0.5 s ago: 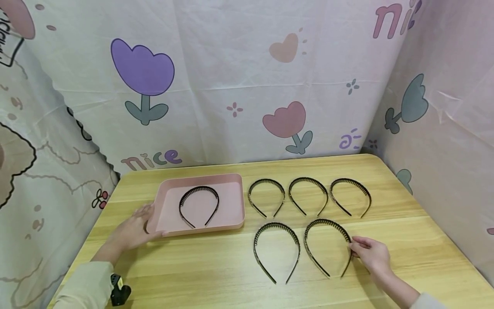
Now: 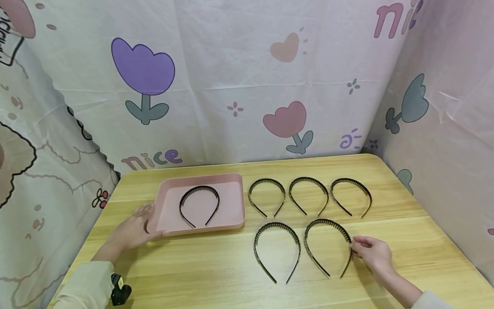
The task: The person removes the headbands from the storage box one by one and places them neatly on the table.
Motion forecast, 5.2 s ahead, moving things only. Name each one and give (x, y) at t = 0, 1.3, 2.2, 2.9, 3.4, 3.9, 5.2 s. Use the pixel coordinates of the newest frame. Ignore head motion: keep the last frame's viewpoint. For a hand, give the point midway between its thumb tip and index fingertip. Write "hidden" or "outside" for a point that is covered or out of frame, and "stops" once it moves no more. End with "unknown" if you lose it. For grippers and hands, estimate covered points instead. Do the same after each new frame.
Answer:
right hand: (352, 245) (303, 212) (254, 214) (228, 211) (215, 201) (210, 192) (209, 204)

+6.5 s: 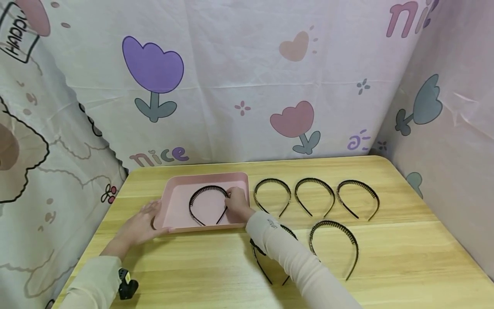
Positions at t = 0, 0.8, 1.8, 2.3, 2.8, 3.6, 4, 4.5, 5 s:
black toothed headband: (209, 203) (214, 199) (237, 197) (250, 200) (257, 205) (281, 207) (296, 211) (313, 219) (340, 214)
right hand: (222, 203) (226, 192) (251, 189) (262, 191) (272, 196) (297, 200) (312, 204) (330, 212) (359, 214)

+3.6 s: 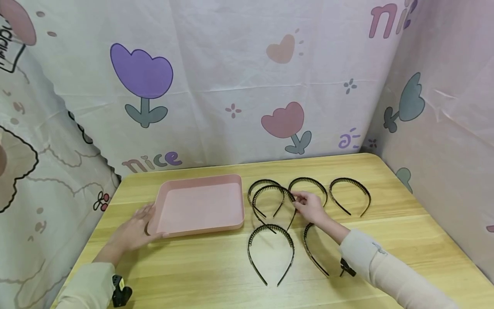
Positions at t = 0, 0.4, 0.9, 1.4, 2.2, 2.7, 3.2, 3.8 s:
black toothed headband: (274, 207) (289, 210) (305, 217) (332, 212) (358, 226) (375, 236) (377, 242) hidden
right hand: (289, 199) (304, 203) (322, 210) (350, 211) (375, 226) (396, 236) (398, 243) unknown

